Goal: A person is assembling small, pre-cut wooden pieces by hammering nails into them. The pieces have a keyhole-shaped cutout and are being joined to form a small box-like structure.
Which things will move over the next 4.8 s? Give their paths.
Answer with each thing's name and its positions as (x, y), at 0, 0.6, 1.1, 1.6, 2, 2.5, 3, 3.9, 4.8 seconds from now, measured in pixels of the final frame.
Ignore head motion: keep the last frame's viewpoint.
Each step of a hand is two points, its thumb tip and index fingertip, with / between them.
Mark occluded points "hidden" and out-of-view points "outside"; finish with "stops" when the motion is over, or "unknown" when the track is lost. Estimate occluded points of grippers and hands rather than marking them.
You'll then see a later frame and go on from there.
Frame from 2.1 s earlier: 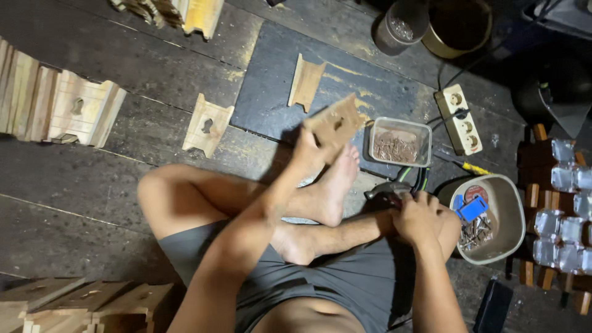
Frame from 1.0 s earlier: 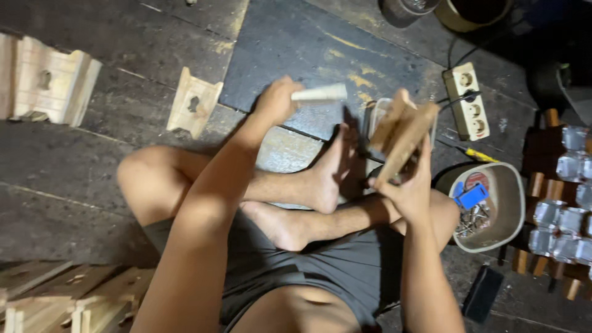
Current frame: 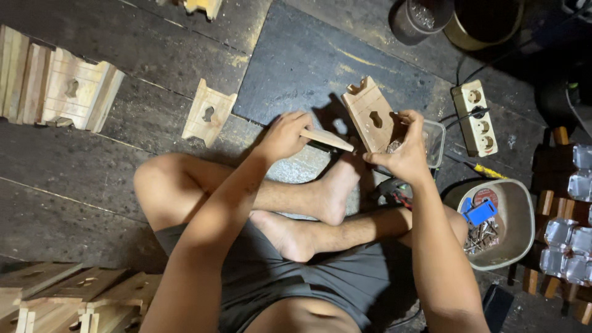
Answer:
wooden box assembly with keyhole cutouts: (372, 116) (376, 114) (340, 109) (324, 112) (331, 113) (330, 117) (331, 118) (336, 116) (337, 118)
notched wooden side panel: (326, 140) (322, 144) (323, 135) (316, 130) (323, 133) (325, 135) (327, 137) hidden hidden
left hand: (308, 137)/(308, 131) (307, 144)/(304, 121) (306, 137)/(302, 113) (307, 133)/(297, 91) (312, 139)/(306, 106) (305, 132)/(303, 119) (304, 132)/(301, 127) (332, 140)/(335, 123) (333, 141)/(333, 126)
right hand: (366, 154)/(404, 108) (370, 152)/(405, 111) (353, 144)/(361, 96) (344, 145)/(341, 103) (348, 142)/(354, 125) (350, 143)/(359, 133) stops

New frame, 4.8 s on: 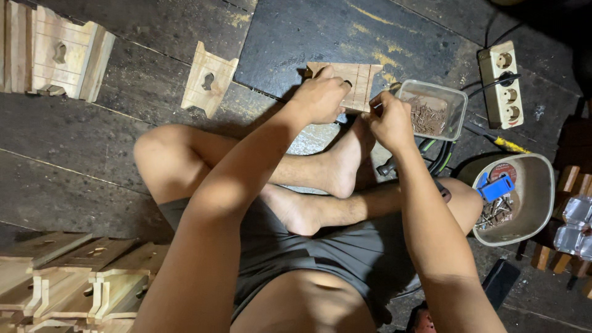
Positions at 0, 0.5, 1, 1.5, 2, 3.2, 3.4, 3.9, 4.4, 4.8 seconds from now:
small metal nail: hidden hidden hidden hidden hidden (426, 105) (416, 102) (380, 101) (363, 102) (360, 111)
left hand: (343, 111)/(344, 94) (339, 110)/(341, 96) (339, 110)/(341, 97) (340, 107)/(341, 94) (339, 106)/(341, 89) (335, 103)/(339, 93) stops
right hand: (366, 114)/(371, 105) (422, 111)/(424, 102) (420, 116)/(422, 115) (429, 115)/(430, 114) (407, 117)/(411, 108) (427, 108)/(430, 96) (408, 102)/(410, 92) (368, 100)/(372, 95) (360, 103)/(360, 97) (366, 111)/(367, 112)

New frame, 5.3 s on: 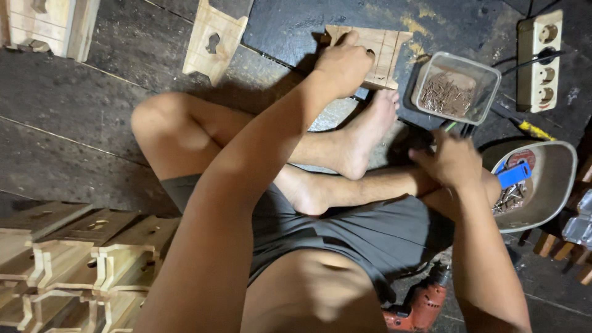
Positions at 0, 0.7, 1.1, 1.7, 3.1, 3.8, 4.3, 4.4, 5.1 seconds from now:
wooden box assembly with keyhole cutouts: (372, 56) (370, 53) (370, 51) (366, 57) (373, 51) (372, 49) (372, 55) (370, 55) (376, 68)
claw hammer with red and black handle: (424, 150) (424, 99) (412, 89) (409, 95) (409, 91) (404, 87) (408, 111) (399, 96) (407, 143)
left hand: (354, 69)/(361, 67) (348, 73)/(358, 70) (349, 75)/(359, 69) (351, 70)/(359, 68) (353, 78)/(357, 77) (355, 76)/(362, 70) (358, 66)/(363, 65) (358, 75)/(363, 69) (352, 92)/(340, 96)
right hand: (412, 149)/(435, 140) (417, 123)/(422, 91) (415, 115)/(413, 81) (420, 119)/(414, 88) (415, 123)/(408, 94) (414, 119)/(406, 97) (411, 126)/(410, 106) (410, 121)/(407, 100) (418, 159)/(420, 152)

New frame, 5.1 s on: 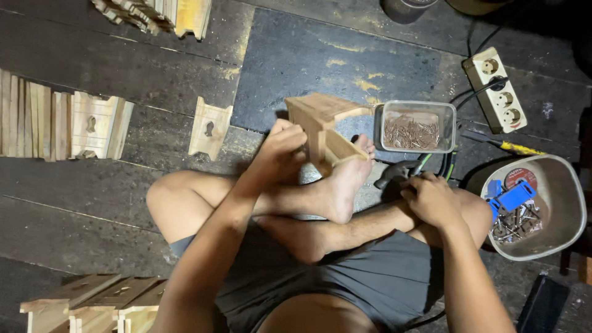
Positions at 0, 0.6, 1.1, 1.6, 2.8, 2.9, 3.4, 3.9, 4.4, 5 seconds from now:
wooden box assembly with keyhole cutouts: (326, 128) (337, 131) (323, 118) (325, 120) (330, 113) (330, 111) (333, 115) (330, 118) (326, 120) (331, 116)
claw hammer with red and black handle: (401, 180) (409, 183) (409, 183) (409, 183) (409, 183) (409, 183) (409, 183) (435, 178) (436, 177) (378, 140)
left hand: (311, 149)/(303, 153) (325, 156)/(321, 146) (322, 142)/(325, 123) (303, 144)/(300, 128) (307, 140)/(300, 138) (307, 138)/(301, 137) (304, 137)/(304, 135) (307, 134)/(305, 132) (316, 136)/(315, 133) (317, 135)/(314, 133)
right hand: (403, 194)/(404, 187) (409, 139)/(412, 131) (416, 135)/(419, 131) (423, 130)/(425, 121) (323, 135)/(318, 118) (322, 135)/(317, 119) (316, 133)/(315, 124) (386, 181)/(407, 165) (399, 197)/(409, 185) (337, 170)/(332, 146)

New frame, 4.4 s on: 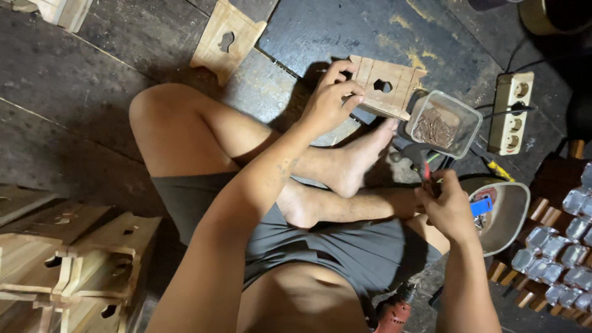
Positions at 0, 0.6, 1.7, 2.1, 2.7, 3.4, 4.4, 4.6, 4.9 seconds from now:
claw hammer with red and black handle: (426, 173) (398, 121) (406, 125) (409, 117) (403, 110) (401, 105) (449, 136) (437, 131) (417, 121)
left hand: (363, 101)/(364, 97) (363, 100)/(360, 96) (353, 111)/(373, 56) (359, 81)/(372, 57) (354, 91)/(373, 57) (356, 91)/(376, 55) (353, 97)/(369, 67) (357, 83)/(365, 46) (361, 77)/(349, 53)
right hand: (419, 191)/(431, 182) (387, 150)/(396, 124) (396, 146)/(410, 120) (395, 136)/(412, 109) (387, 134)/(399, 112) (388, 131)/(396, 107) (412, 152)/(452, 138) (415, 150)/(456, 131) (394, 145)/(425, 118)

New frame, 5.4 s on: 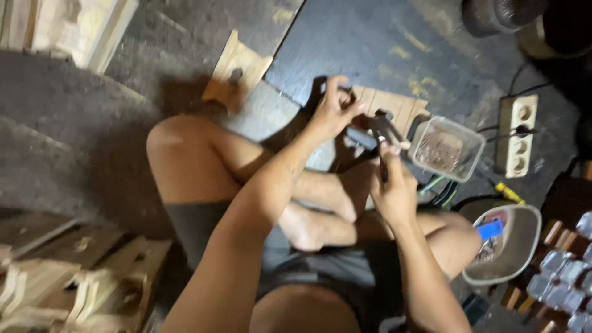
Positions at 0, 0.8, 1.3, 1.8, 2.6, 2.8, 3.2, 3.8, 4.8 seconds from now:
claw hammer with red and black handle: (386, 143) (422, 199) (414, 192) stops
small metal nail: hidden hidden hidden (442, 150) (446, 148) (394, 141) (381, 138) (381, 138) hidden
left hand: (360, 108)/(343, 86) (362, 125)/(343, 87) (365, 131)/(351, 69) (366, 144)/(338, 75) (368, 147)/(378, 94) (371, 147)/(377, 95) (367, 146)/(376, 96) (368, 146)/(376, 96) (366, 148)/(384, 98)
right hand: (376, 174)/(382, 154) (409, 214)/(420, 201) (445, 161)/(447, 153) (441, 151)/(445, 151) (453, 153)/(448, 149) (401, 144)/(412, 133) (386, 140)/(397, 129) (384, 140)/(400, 128) (394, 176)/(415, 163)

